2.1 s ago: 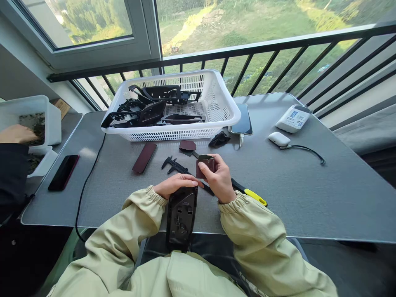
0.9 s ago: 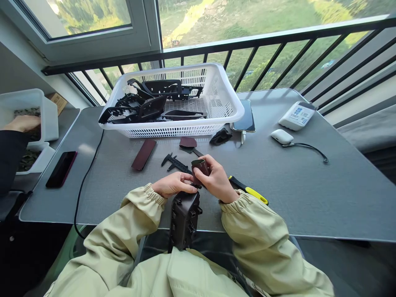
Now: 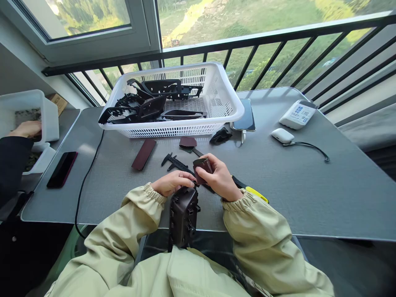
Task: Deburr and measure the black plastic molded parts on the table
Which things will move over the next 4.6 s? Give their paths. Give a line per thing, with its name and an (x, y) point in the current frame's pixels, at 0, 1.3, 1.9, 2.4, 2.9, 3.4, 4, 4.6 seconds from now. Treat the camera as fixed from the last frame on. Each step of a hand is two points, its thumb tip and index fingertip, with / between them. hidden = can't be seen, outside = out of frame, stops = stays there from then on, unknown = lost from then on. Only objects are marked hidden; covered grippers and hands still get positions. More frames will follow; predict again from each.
black plastic molded part: (184, 216) (193, 148) (205, 147) (203, 149) (202, 150) (202, 149) (194, 151) (191, 153)
folded maroon sandpaper sheet: (202, 169) (211, 158) (200, 166) (200, 168) (203, 166) (203, 167) (207, 164) (198, 169)
left hand: (199, 186)/(197, 184) (175, 153)/(166, 159) (184, 168)/(181, 166) (186, 169)/(184, 167) (187, 167)/(183, 167) (173, 150)/(170, 156) (186, 167)/(180, 147) (186, 168)/(187, 156)
right hand: (196, 168)/(200, 166) (205, 156)/(209, 149) (193, 165)/(193, 162) (193, 165)/(192, 165) (196, 164)/(194, 163) (198, 166)/(198, 164) (203, 162)/(204, 162) (192, 169)/(193, 165)

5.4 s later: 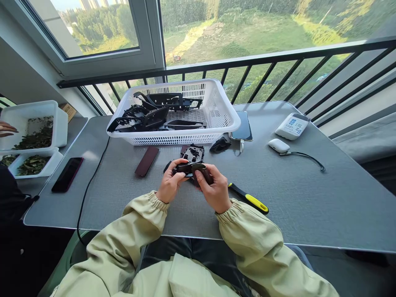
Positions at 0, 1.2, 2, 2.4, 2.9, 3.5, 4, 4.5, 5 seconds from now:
folded maroon sandpaper sheet: (202, 173) (197, 180) (196, 184) (198, 181) (196, 181) (195, 182) (194, 186) (195, 186) (197, 184)
left hand: (185, 173)/(186, 163) (182, 171)/(183, 161) (184, 174)/(186, 165) (181, 163)/(171, 158) (186, 166)/(171, 159) (186, 166)/(179, 159) (180, 165)/(181, 158) (187, 173)/(193, 167) (187, 172)/(188, 165)
right hand: (196, 172)/(195, 170) (193, 174)/(195, 167) (193, 173)/(191, 175) (193, 171)/(196, 172) (192, 172)/(193, 172) (191, 172)/(192, 172) (190, 175)/(190, 176) (192, 175)/(191, 177) (195, 172)/(195, 175)

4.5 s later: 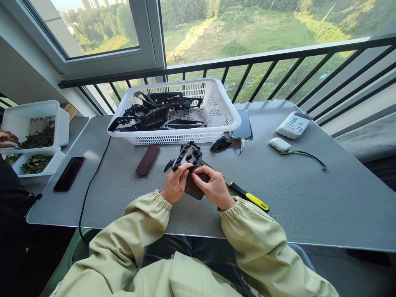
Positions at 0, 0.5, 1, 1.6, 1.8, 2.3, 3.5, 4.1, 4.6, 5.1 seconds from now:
black plastic molded part: (187, 158) (187, 158) (191, 160) (193, 160) (195, 159) (195, 160) (188, 161) (186, 161) (185, 161) (181, 161)
folded maroon sandpaper sheet: (196, 185) (197, 182) (196, 182) (196, 182) (201, 178) (201, 178) (197, 183) (198, 181) (196, 182) (199, 178)
left hand: (187, 172)/(193, 166) (187, 171)/(189, 164) (184, 166)/(179, 159) (184, 166)/(179, 159) (183, 165)/(177, 160) (189, 169)/(178, 162) (186, 169)/(185, 170) (186, 170)/(177, 166) (188, 170)/(176, 167) (183, 166)/(171, 156)
right hand: (192, 174)/(192, 176) (195, 171)/(195, 174) (193, 171)/(192, 173) (193, 172)/(192, 174) (198, 167)/(197, 169) (200, 166)/(200, 168) (193, 173)/(193, 175) (196, 169)/(195, 172) (193, 172)/(192, 174) (198, 167)/(197, 171)

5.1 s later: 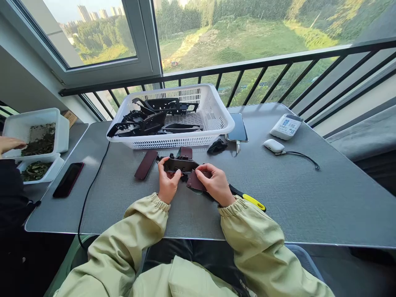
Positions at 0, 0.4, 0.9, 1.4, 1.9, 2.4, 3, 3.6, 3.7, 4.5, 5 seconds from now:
black plastic molded part: (179, 164) (177, 164) (178, 164) (176, 160) (172, 164) (170, 165) (166, 164) stops
left hand: (181, 169)/(169, 160) (183, 169)/(174, 160) (186, 172)/(181, 162) (179, 167)/(173, 167) (180, 167)/(169, 165) (185, 172)/(171, 160) (184, 171)/(173, 162) (184, 173)/(177, 162) (184, 173)/(177, 162) (184, 173)/(176, 161) (179, 168)/(168, 156)
right hand: (195, 170)/(195, 174) (194, 171)/(194, 174) (193, 173)/(195, 177) (203, 165)/(202, 168) (193, 171)/(195, 175) (189, 175)/(190, 179) (193, 171)/(194, 175) (190, 174)/(191, 177) (192, 173)/(192, 176) (191, 173)/(192, 177) (192, 170)/(194, 174)

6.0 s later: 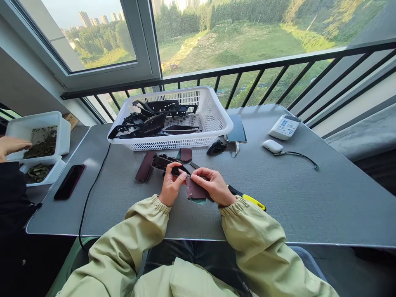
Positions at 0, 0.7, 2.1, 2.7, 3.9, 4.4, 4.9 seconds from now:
black plastic molded part: (169, 165) (168, 165) (167, 166) (167, 166) (170, 164) (178, 170) (190, 192)
folded maroon sandpaper sheet: (197, 189) (197, 188) (200, 185) (199, 186) (201, 191) (210, 199) (215, 239)
left hand: (187, 173)/(180, 166) (190, 175)/(182, 174) (184, 170)/(183, 167) (189, 174)/(180, 166) (189, 174)/(183, 175) (188, 182)/(179, 179) (192, 210)/(182, 203)
right hand: (190, 176)/(192, 179) (190, 177)/(192, 180) (193, 175)/(195, 179) (193, 178)/(194, 178) (192, 179)/(193, 181) (197, 185)/(198, 187) (207, 219)/(202, 220)

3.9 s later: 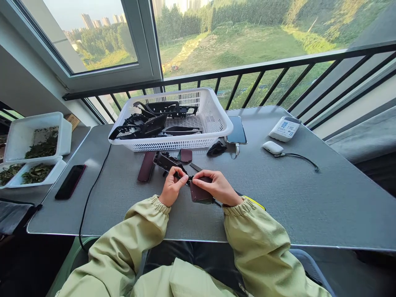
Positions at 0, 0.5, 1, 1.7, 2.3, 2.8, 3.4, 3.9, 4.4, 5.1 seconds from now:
black plastic molded part: (170, 165) (178, 171) (190, 192) (208, 227) (199, 214) (186, 207) (169, 206) (159, 204) (160, 201) (169, 200)
folded maroon sandpaper sheet: (200, 191) (209, 200) (214, 239) (250, 275) (221, 269) (212, 267) (204, 243) (210, 238) (193, 245) (191, 247)
left hand: (188, 175)/(183, 176) (187, 183)/(179, 179) (191, 211)/(181, 203) (194, 242)/(191, 224) (189, 239)/(179, 225) (191, 242)/(177, 228) (186, 240)/(171, 235) (179, 233)/(165, 231) (178, 231)/(165, 227) (184, 234)/(170, 229)
right hand: (192, 180)/(193, 182) (197, 186)/(197, 188) (206, 220)/(201, 221) (240, 247)/(231, 235) (215, 247)/(214, 240) (203, 259)/(210, 232) (194, 235)/(209, 223) (201, 235)/(212, 231) (187, 264)/(194, 256) (185, 263)/(195, 236)

